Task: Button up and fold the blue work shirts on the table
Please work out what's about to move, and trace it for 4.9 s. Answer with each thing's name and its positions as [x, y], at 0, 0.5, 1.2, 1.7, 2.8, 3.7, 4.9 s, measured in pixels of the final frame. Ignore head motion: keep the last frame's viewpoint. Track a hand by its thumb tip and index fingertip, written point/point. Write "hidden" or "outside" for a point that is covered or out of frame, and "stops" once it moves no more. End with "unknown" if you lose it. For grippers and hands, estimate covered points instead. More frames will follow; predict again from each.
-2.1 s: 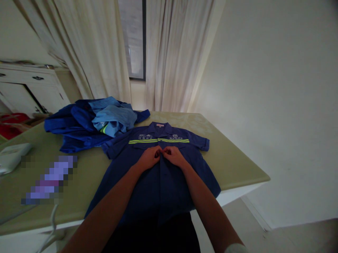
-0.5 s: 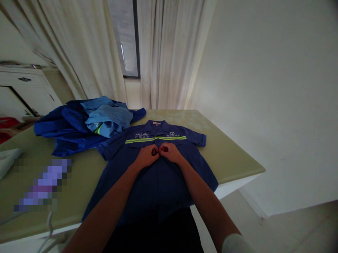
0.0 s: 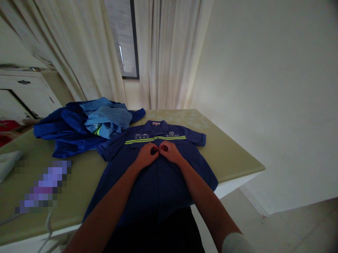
navy work shirt with yellow reflective stripe: [157, 169] [158, 169] [157, 169] [159, 161] [160, 165] stops
left hand: [158, 152]/[157, 151] [158, 154]/[156, 152] [159, 152]/[158, 144] [153, 138]/[155, 136] [160, 158]/[161, 158] [159, 160]/[162, 157] [158, 159]/[157, 159]
right hand: [160, 150]/[159, 150] [159, 150]/[159, 150] [160, 146]/[159, 144] [154, 149]/[159, 148] [164, 155]/[164, 155] [165, 156]/[164, 158] [163, 158]/[163, 158]

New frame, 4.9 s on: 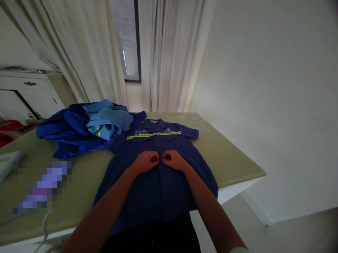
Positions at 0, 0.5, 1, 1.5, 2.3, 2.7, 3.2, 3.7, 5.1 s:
navy work shirt with yellow reflective stripe: [159, 167] [160, 168] [159, 168] [159, 168] [158, 167] [157, 158] stops
left hand: [157, 162]/[157, 162] [158, 163]/[158, 162] [161, 160]/[159, 162] [159, 161]/[160, 158] [161, 158]/[161, 152] [159, 145]/[160, 144] [162, 155]/[159, 158] [165, 170]/[165, 168] [166, 166]/[163, 163]
right hand: [162, 161]/[163, 161] [163, 160]/[163, 161] [163, 163]/[163, 162] [161, 159]/[161, 159] [163, 150]/[162, 153] [157, 151]/[161, 152] [167, 154]/[167, 157] [166, 157]/[167, 158] [165, 168]/[166, 167]

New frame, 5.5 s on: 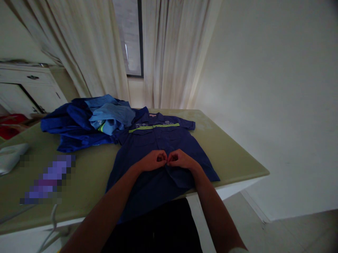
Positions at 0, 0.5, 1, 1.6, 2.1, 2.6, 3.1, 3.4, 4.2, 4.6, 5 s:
navy work shirt with yellow reflective stripe: [160, 156] [160, 155] [160, 156] [160, 155] [158, 156] [159, 156] [160, 155] [162, 160] [165, 172] [162, 175] [163, 176]
left hand: [166, 163]/[166, 162] [165, 166]/[163, 168] [164, 165]/[162, 168] [165, 169]/[164, 166] [165, 165]/[165, 164] [168, 165]/[165, 163] [169, 160]/[167, 161] [173, 171]/[174, 160] [121, 149]/[120, 144] [137, 140]/[135, 136] [132, 139]/[130, 137]
right hand: [168, 165]/[168, 164] [169, 169]/[168, 168] [168, 170]/[167, 169] [169, 165]/[169, 166] [169, 161]/[169, 162] [168, 160]/[169, 162] [169, 157]/[169, 154] [169, 179]/[172, 163] [169, 147]/[173, 138] [184, 138]/[185, 132] [192, 141]/[192, 137]

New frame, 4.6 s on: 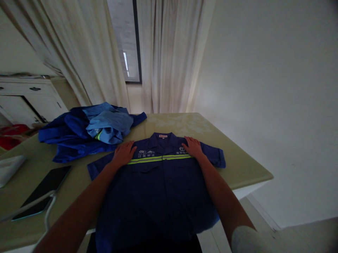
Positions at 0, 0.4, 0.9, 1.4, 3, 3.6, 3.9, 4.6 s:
left hand: [135, 147]/[133, 143] [130, 146]/[128, 143] [133, 144]/[131, 142] [131, 143]/[134, 140] [129, 146]/[129, 145] [125, 144]/[129, 147] [128, 146]/[128, 147] [121, 147]/[125, 145]
right hand: [182, 143]/[184, 137] [191, 145]/[191, 141] [190, 141]/[189, 140] [192, 143]/[190, 140] [200, 141]/[198, 140] [203, 138]/[199, 139] [207, 138]/[204, 135] [195, 146]/[196, 143]

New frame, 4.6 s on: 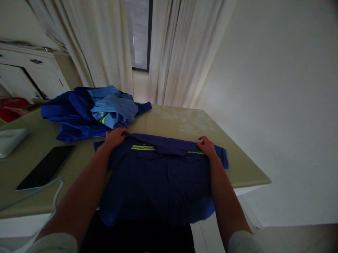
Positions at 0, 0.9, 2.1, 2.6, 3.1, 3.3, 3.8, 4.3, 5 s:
navy work shirt with yellow reflective stripe: [163, 177] [164, 175] [164, 176] [165, 176] [165, 176] [164, 177] [158, 173] [153, 170] [151, 168]
left hand: [124, 134]/[128, 133] [113, 144]/[103, 147] [145, 156]/[147, 143] [139, 163]/[144, 160] [151, 151]/[150, 139] [151, 154]/[149, 138] [140, 135]/[141, 134] [156, 140]/[153, 134] [189, 148]/[186, 140]
right hand: [198, 143]/[198, 140] [154, 155]/[154, 141] [158, 148]/[157, 146] [158, 148]/[157, 146] [160, 147]/[158, 143] [159, 147]/[158, 141] [150, 146]/[150, 137] [172, 131]/[174, 124] [202, 135]/[202, 131]

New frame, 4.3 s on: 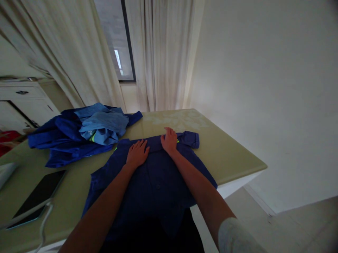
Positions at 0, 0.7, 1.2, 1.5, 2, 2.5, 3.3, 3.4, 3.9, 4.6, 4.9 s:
navy work shirt with yellow reflective stripe: [152, 177] [149, 176] [146, 176] [146, 176] [146, 177] [151, 178] [152, 177] [154, 170] [161, 169] [160, 172] [158, 174]
left hand: [149, 147]/[147, 141] [183, 149]/[180, 141] [180, 150]/[183, 144] [166, 138]/[169, 138] [167, 142]/[168, 140] [157, 145]/[158, 140] [124, 142]/[124, 145] [124, 134]/[125, 135] [138, 162]/[138, 151] [141, 157]/[143, 156] [143, 148]/[141, 141]
right hand: [164, 134]/[165, 128] [193, 133]/[193, 130] [184, 135]/[183, 133] [178, 144]/[176, 137] [180, 140]/[177, 135] [172, 143]/[172, 137] [173, 134]/[175, 137] [176, 127]/[179, 130] [178, 143]/[181, 135] [181, 147]/[182, 140] [181, 147]/[182, 140]

